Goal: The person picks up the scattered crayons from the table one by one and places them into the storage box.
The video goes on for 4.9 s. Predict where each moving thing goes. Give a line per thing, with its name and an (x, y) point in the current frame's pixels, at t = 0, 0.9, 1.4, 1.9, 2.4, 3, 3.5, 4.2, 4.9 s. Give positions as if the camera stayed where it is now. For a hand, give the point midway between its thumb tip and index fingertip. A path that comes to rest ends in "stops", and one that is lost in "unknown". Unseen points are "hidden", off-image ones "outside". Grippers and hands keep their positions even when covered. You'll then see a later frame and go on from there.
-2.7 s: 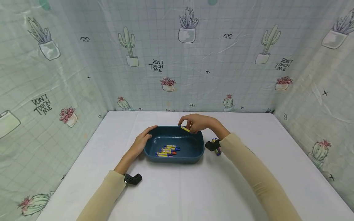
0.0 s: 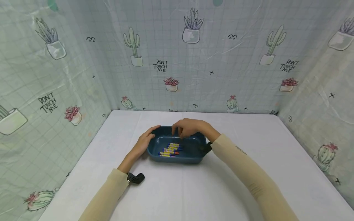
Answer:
right hand: (175, 136) (210, 134) (220, 135) (218, 142) (218, 143) (217, 143) (217, 142) (217, 142) (217, 139)

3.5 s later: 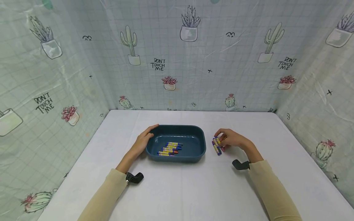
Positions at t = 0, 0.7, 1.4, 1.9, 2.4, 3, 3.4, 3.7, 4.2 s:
pink crayon with yellow wrapper: (219, 142) (219, 141) (219, 140) (219, 131) (207, 122) (193, 122) (189, 133) (190, 137) (192, 142)
right hand: (216, 141) (216, 141) (216, 138) (215, 130) (203, 121) (188, 121) (184, 132) (184, 137) (187, 142)

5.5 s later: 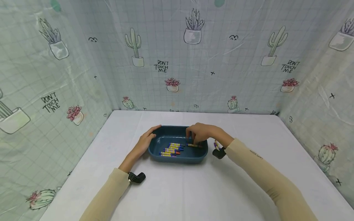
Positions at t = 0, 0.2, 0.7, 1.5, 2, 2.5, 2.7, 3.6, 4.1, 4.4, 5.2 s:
right hand: (190, 141) (192, 136) (210, 134) (218, 142) (217, 145) (217, 146) (217, 145) (218, 145) stops

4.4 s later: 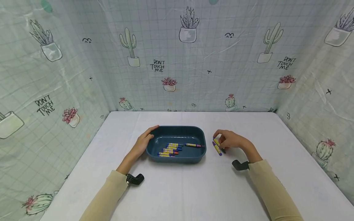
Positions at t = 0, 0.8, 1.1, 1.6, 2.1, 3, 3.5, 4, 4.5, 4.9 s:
dark crayon with yellow wrapper: (218, 143) (218, 142) (218, 141) (218, 140) (216, 138) (202, 130) (189, 137) (186, 146) (187, 148) (188, 150)
right hand: (216, 143) (216, 141) (215, 139) (214, 139) (213, 137) (198, 129) (186, 137) (183, 147) (184, 148) (185, 149)

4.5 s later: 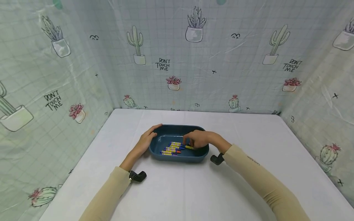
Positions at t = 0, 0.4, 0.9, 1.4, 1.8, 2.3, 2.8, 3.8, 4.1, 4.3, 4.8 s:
right hand: (187, 147) (188, 148) (190, 148) (193, 139) (209, 133) (217, 141) (216, 146) (215, 148) (215, 147) (214, 146) (214, 143)

